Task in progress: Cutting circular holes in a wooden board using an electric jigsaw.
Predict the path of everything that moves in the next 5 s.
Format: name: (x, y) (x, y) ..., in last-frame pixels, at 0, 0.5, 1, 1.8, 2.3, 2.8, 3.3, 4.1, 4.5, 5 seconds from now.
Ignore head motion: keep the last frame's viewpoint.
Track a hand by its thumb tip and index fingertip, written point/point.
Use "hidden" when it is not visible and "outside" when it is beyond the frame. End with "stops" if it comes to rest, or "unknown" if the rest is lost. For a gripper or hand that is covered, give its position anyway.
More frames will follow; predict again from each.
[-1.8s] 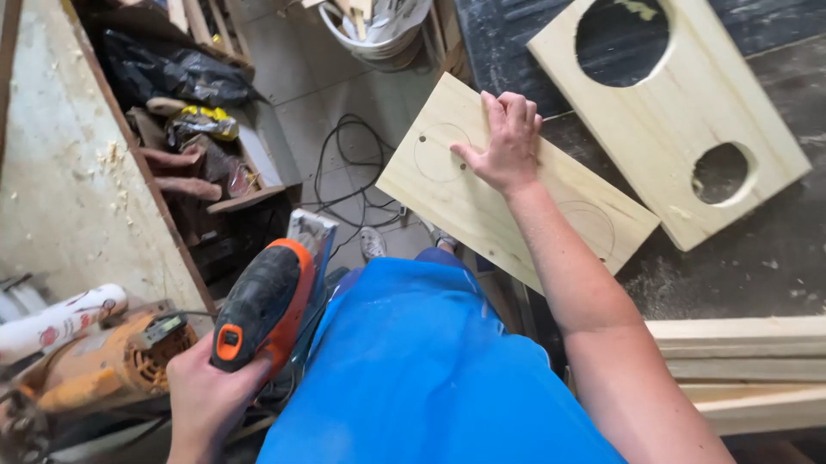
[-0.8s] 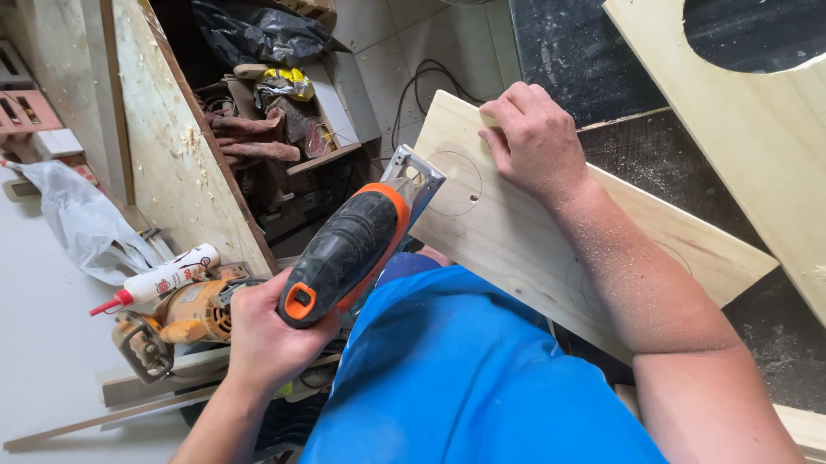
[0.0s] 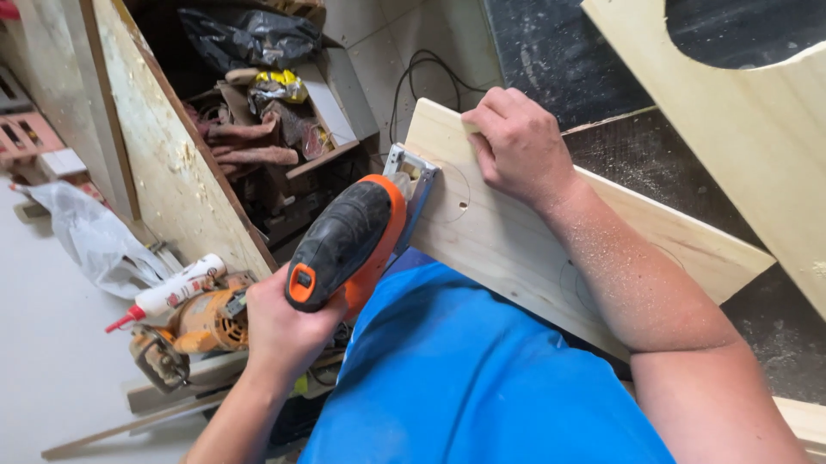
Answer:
orange and black electric jigsaw: (359, 237) (358, 235) (358, 234) (358, 230) (357, 227) (359, 225) (353, 221) stops
left hand: (330, 296)/(323, 298) (332, 299)/(317, 305) (331, 294)/(318, 300) (334, 288)/(316, 293) (331, 281)/(318, 279) (336, 277)/(320, 276) (316, 275)/(320, 268) (311, 268)/(314, 269) (314, 275)/(310, 278) (331, 274)/(302, 277)
right hand: (472, 131)/(469, 125) (480, 127)/(472, 126) (483, 131)/(472, 125) (485, 131)/(471, 124) (485, 132)/(473, 126) (486, 133)/(477, 129) (491, 136)/(482, 134) (487, 137)/(477, 140) (487, 138)/(478, 134) (485, 128)/(482, 133)

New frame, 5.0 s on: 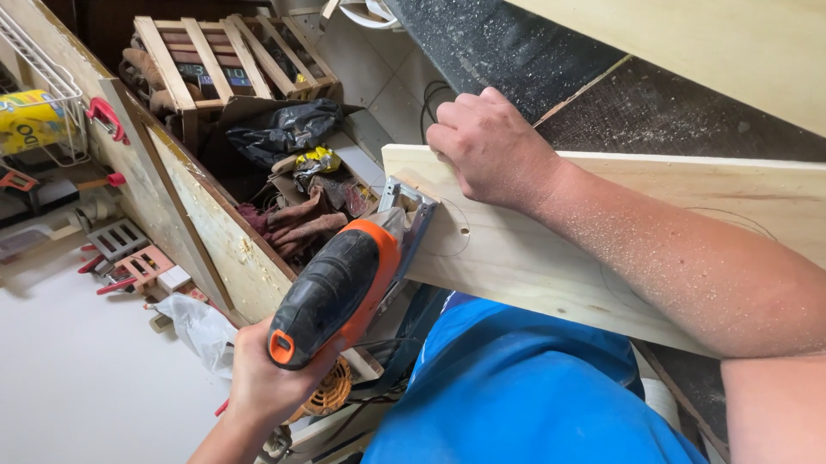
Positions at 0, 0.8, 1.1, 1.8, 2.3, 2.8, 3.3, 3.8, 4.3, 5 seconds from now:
left hand: (338, 340)/(310, 350) (328, 354)/(313, 363) (328, 350)/(308, 361) (331, 344)/(313, 353) (318, 347)/(309, 355) (315, 343)/(302, 353) (316, 341)/(308, 343) (315, 338)/(310, 340) (304, 330)/(300, 337) (303, 324)/(296, 327)

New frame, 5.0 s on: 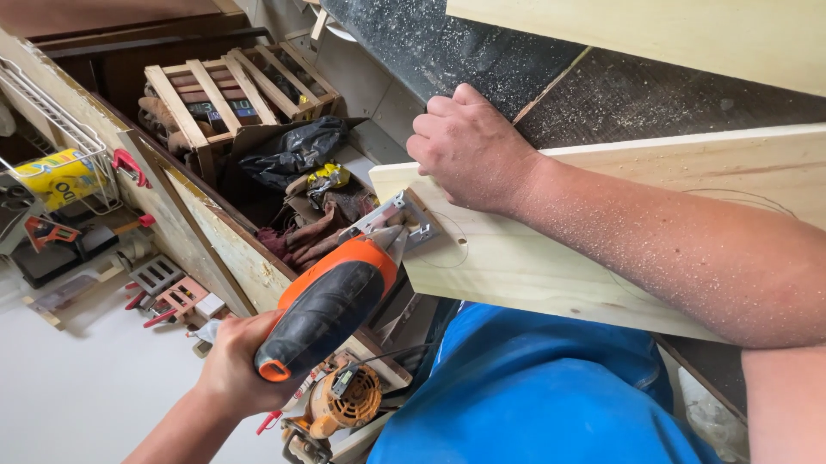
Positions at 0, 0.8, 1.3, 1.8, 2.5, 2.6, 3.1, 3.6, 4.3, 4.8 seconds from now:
orange and black electric jigsaw: (336, 295) (335, 293) (335, 292) (335, 290) (335, 287) (335, 287) (335, 284) stops
left hand: (303, 351)/(297, 354) (299, 344)/(291, 348) (290, 339)/(283, 345) (285, 337)/(287, 339) (277, 338)/(291, 333) (276, 338)/(288, 332) (293, 326)/(294, 327) (294, 323)/(294, 323) (268, 329)/(278, 324) (276, 335)/(319, 303)
right hand: (433, 164)/(439, 161) (449, 157)/(443, 162) (444, 152)/(444, 164) (449, 149)/(444, 163) (446, 148)/(444, 163) (447, 146)/(445, 163) (437, 145)/(446, 164) (430, 153)/(443, 161) (431, 155)/(441, 163) (459, 174)/(470, 146)

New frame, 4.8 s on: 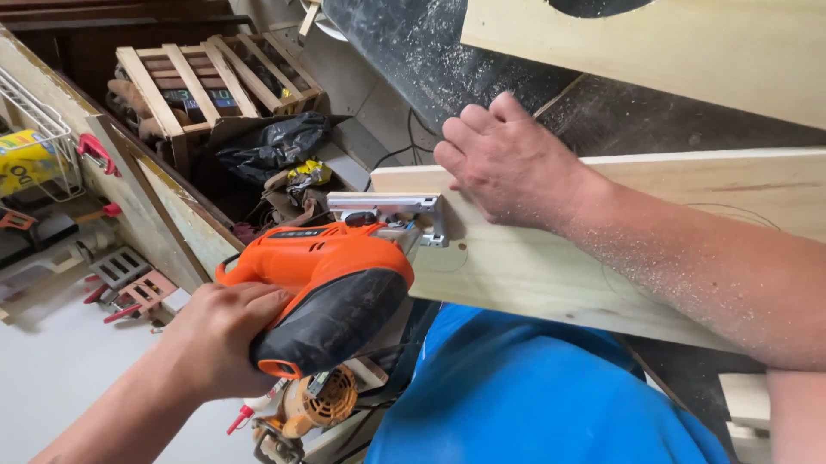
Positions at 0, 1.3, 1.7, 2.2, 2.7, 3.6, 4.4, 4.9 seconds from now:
orange and black electric jigsaw: (330, 282) (337, 288) (336, 283) (338, 282) (340, 276) (343, 271) stops
left hand: (268, 338)/(313, 306) (282, 339)/(314, 309) (279, 332)/(284, 332) (277, 333)/(279, 333) (285, 332)/(293, 328) (289, 334)/(306, 318) (288, 335)/(306, 319) (286, 337)/(299, 322)
right hand: (452, 184)/(464, 159) (456, 160)/(459, 177) (455, 160)/(457, 175) (455, 159)/(457, 172) (454, 158)/(456, 173) (455, 158)/(458, 168) (460, 135)/(454, 147) (462, 135)/(452, 145)

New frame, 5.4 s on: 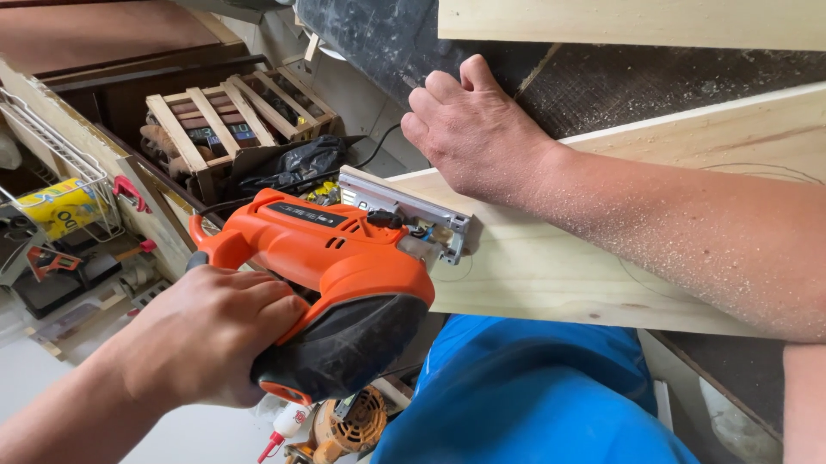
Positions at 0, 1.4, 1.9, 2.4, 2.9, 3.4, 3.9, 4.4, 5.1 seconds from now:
orange and black electric jigsaw: (334, 273) (335, 267) (331, 264) (333, 262) (335, 262) (339, 259) (345, 262) (349, 260) (354, 255)
left hand: (272, 347)/(283, 336) (275, 349)/(282, 333) (274, 332)/(274, 333) (287, 326)/(277, 331) (300, 324)/(280, 332) (311, 324)/(289, 333) (321, 321)/(299, 329) (319, 318)/(302, 333) (314, 316)/(302, 336)
right hand: (452, 122)/(441, 136) (450, 121)/(444, 131) (458, 122)/(445, 131) (454, 120)/(444, 130) (453, 122)/(443, 130) (455, 121)/(442, 125) (454, 118)/(441, 124) (454, 114)/(444, 115) (456, 108)/(446, 107)

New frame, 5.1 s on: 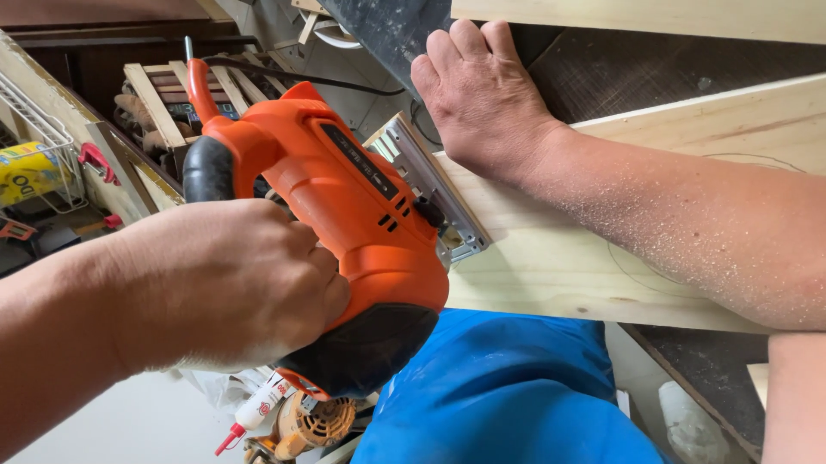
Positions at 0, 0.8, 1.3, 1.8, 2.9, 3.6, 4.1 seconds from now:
orange and black electric jigsaw: (342, 226) (351, 226) (356, 228) (361, 228) (367, 232) (364, 234) (341, 244)
wooden board with pencilled circles: (587, 222) (586, 222) (584, 221) (585, 222) (585, 222) (592, 223) (555, 235)
left hand: (295, 285)/(281, 305) (289, 282)/(275, 310) (294, 285)/(278, 315) (290, 284)/(271, 317) (294, 285)/(272, 326) (303, 287)/(278, 322) (296, 312)/(293, 320)
right hand: (455, 89)/(445, 87) (456, 90)/(447, 86) (452, 93)/(445, 86) (449, 89)/(446, 83) (441, 84)/(445, 80) (457, 75)/(452, 79) (568, 176)/(598, 98)

